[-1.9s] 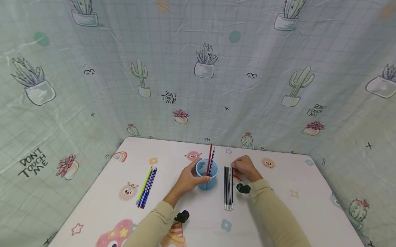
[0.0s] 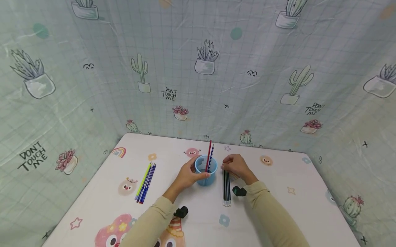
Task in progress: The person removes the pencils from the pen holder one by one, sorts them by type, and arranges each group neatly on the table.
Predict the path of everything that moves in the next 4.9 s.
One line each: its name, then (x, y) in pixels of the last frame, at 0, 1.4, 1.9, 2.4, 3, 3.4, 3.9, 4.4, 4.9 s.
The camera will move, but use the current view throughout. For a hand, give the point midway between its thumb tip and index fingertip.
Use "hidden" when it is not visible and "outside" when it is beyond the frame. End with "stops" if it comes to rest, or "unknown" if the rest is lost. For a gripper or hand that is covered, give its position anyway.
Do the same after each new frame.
blue pencil with white dots: (210, 159) (210, 159) (210, 159) (213, 158) (211, 156) (209, 153) (200, 146) (187, 147) (170, 157)
left hand: (204, 165) (204, 163) (209, 154) (215, 155) (213, 149) (210, 142) (201, 134) (188, 135) (171, 145)
right hand: (221, 165) (204, 170) stops

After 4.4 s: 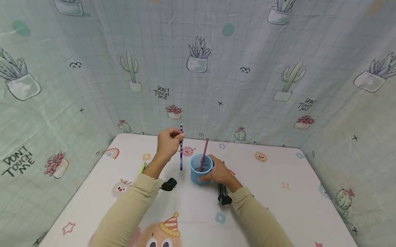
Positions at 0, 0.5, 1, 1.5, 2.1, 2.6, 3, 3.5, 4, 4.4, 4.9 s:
blue pencil with white dots: (181, 146) (164, 157) (155, 168) (147, 176) (146, 180) stops
left hand: (182, 134) (165, 144) (157, 155) (151, 163) (149, 169) (148, 172) (146, 173) (148, 171) (166, 163) (183, 162) (200, 163)

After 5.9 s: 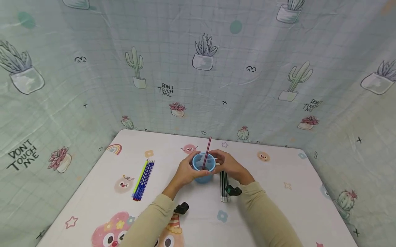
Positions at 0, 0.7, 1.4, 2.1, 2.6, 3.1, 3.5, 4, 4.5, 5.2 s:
red striped pencil: (207, 154) (206, 155) (208, 153) (224, 142) (231, 149) (233, 156) (234, 161) (234, 167) (233, 172) (232, 177)
right hand: (209, 163) (207, 141) (210, 135) (229, 121) (232, 126) (231, 134) (231, 140) (231, 145) (230, 149) (229, 156)

